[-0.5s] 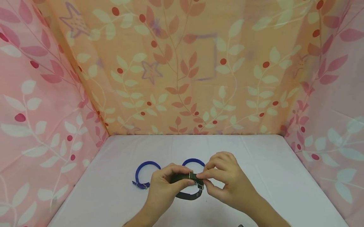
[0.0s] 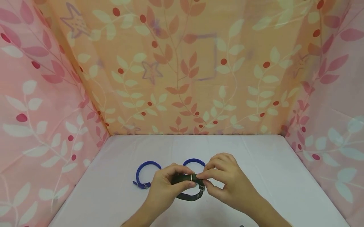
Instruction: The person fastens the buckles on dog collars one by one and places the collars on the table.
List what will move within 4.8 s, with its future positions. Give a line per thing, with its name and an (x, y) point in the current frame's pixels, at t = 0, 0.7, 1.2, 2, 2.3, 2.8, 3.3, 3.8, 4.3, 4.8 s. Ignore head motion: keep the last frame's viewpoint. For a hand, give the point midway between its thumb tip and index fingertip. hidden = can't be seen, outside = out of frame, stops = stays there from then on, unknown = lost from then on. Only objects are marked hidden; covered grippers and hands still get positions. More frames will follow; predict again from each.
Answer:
dark green dog collar: (189, 187) (185, 179) (186, 174) (194, 163) (198, 159) (199, 161) (198, 166) (196, 162) (212, 158) (226, 161)
left hand: (193, 180) (186, 174) (178, 169) (174, 162) (176, 163) (182, 161) (182, 167) (180, 165) (196, 160) (213, 162)
right hand: (201, 181) (200, 176) (199, 179) (207, 168) (211, 164) (212, 167) (212, 173) (212, 162) (227, 159) (242, 164)

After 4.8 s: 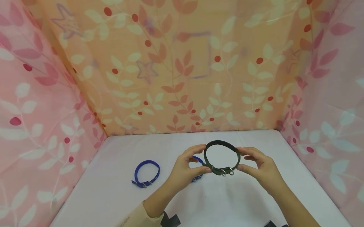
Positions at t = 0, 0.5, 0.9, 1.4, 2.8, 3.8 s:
dark green dog collar: (221, 158) (232, 156) (234, 159) (234, 162) (234, 165) (233, 167)
left hand: (209, 159) (221, 157) (224, 161) (225, 163) (226, 167) (211, 170)
right hand: (237, 159) (246, 158) (247, 159) (246, 162) (246, 166) (242, 165)

